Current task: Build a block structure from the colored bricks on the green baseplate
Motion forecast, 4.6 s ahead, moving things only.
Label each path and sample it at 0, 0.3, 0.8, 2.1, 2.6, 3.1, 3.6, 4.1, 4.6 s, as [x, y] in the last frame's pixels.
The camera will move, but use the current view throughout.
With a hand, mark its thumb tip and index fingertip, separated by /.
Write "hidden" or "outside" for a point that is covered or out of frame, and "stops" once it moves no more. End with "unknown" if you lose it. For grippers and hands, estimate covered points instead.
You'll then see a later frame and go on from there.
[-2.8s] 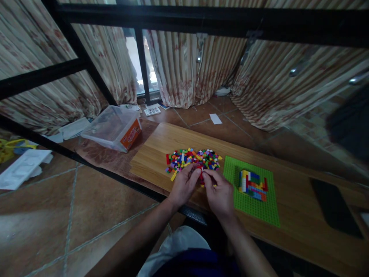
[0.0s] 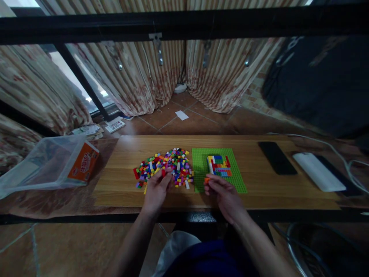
long red brick: [163, 174] [180, 195] [177, 191] [178, 190] [177, 193] [177, 196] [152, 196] [159, 187] [158, 187]
small orange brick: [206, 180] [230, 181] [220, 165] hidden hidden hidden hidden hidden hidden
left hand: [175, 172]/[173, 172] [188, 195]/[188, 195] [184, 192]/[185, 191] [185, 192]/[186, 191] [185, 193]/[185, 195] [181, 197]/[182, 202] [153, 198]/[156, 193] [159, 190]/[161, 186] [159, 190]/[160, 185]
right hand: [209, 181]/[207, 176] [231, 183]/[229, 179] [222, 166]/[219, 165] [216, 161]/[217, 156] [220, 160]/[219, 156] [194, 176]/[189, 173] [166, 174]/[160, 168] [165, 168]/[162, 167] [160, 166]/[157, 165]

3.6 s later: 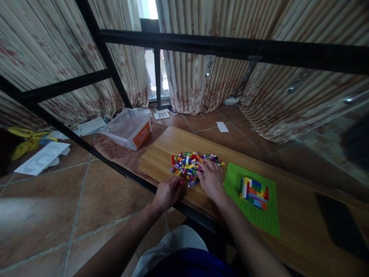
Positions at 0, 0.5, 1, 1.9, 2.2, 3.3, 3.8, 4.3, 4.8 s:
long red brick: [181, 182] [188, 178] stops
light blue brick: hidden hidden hidden [239, 193] [241, 193] [212, 189] [218, 193] [256, 206] [264, 196]
left hand: [181, 184]/[184, 182] [188, 181]/[190, 179] [187, 181]/[189, 177] [188, 179]/[188, 175] [191, 179]/[190, 171] [216, 185]/[213, 187] [222, 192]/[218, 189] [221, 201]/[218, 199] [205, 196]/[202, 193]
right hand: [199, 171]/[195, 164] [200, 166]/[196, 164] [197, 161]/[194, 159] [243, 193]/[237, 188] [243, 195]/[238, 188] [227, 188]/[223, 189] [219, 197]/[215, 188] [257, 209]/[253, 204] [266, 198]/[262, 194]

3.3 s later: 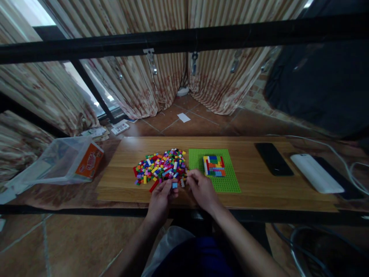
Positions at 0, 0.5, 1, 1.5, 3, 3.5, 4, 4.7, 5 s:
light blue brick: [175, 185] [181, 186] [215, 180] [220, 167] [219, 167] [219, 166] [219, 166] hidden hidden
left hand: [174, 181]/[177, 182] [181, 184]/[181, 183] [184, 192]/[184, 192] [172, 195]/[172, 193] unknown
right hand: [187, 178]/[185, 180] [182, 190]/[176, 184] [215, 182]/[213, 179] [221, 169]/[219, 166] [223, 170]/[218, 166] [226, 166]/[224, 162] [220, 161]/[221, 159] [227, 162]/[226, 161] [206, 173]/[205, 167]

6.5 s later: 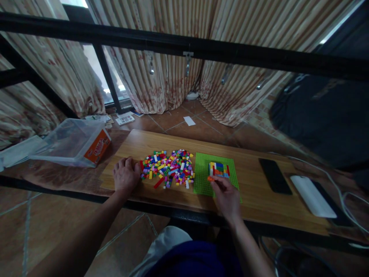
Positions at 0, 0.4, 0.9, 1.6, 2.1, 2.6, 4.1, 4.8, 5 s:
orange brick: [210, 178] [221, 174] stops
small pale brick: hidden hidden hidden hidden hidden hidden [211, 179] [226, 184] [225, 176]
right hand: [212, 182]/[210, 179] [224, 177]/[221, 174] [223, 176]/[220, 174] [225, 168]/[233, 166] [224, 169]/[231, 166] [226, 171]/[232, 166] [215, 177]/[216, 173] [228, 180]/[227, 175] [226, 178]/[224, 176]

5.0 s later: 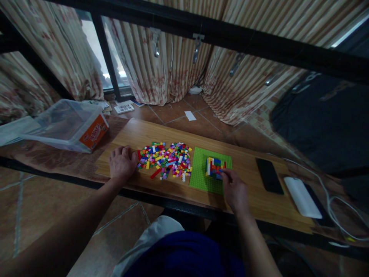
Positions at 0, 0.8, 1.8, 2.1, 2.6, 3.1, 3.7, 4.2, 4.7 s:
right hand: [223, 173]/[221, 171] [220, 166]/[219, 169] [218, 173]/[219, 165] [218, 170]/[217, 166] [217, 171]/[213, 166] [222, 164]/[223, 161] [218, 165]/[223, 160] [214, 169]/[215, 163] [184, 180]/[182, 176]

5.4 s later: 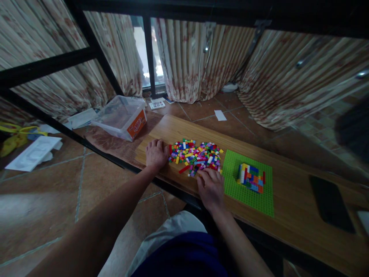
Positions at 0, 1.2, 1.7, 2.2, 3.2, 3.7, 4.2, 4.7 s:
small gray brick: hidden hidden [208, 159] [256, 187] [268, 191] [251, 178] [249, 175] [249, 176]
right hand: [199, 176]/[196, 172] [195, 160]/[193, 158] [210, 159]/[207, 153] [257, 186]/[257, 185] [269, 192]/[264, 189] [252, 179]/[252, 177] [252, 178]/[250, 177] [250, 178]/[249, 175]

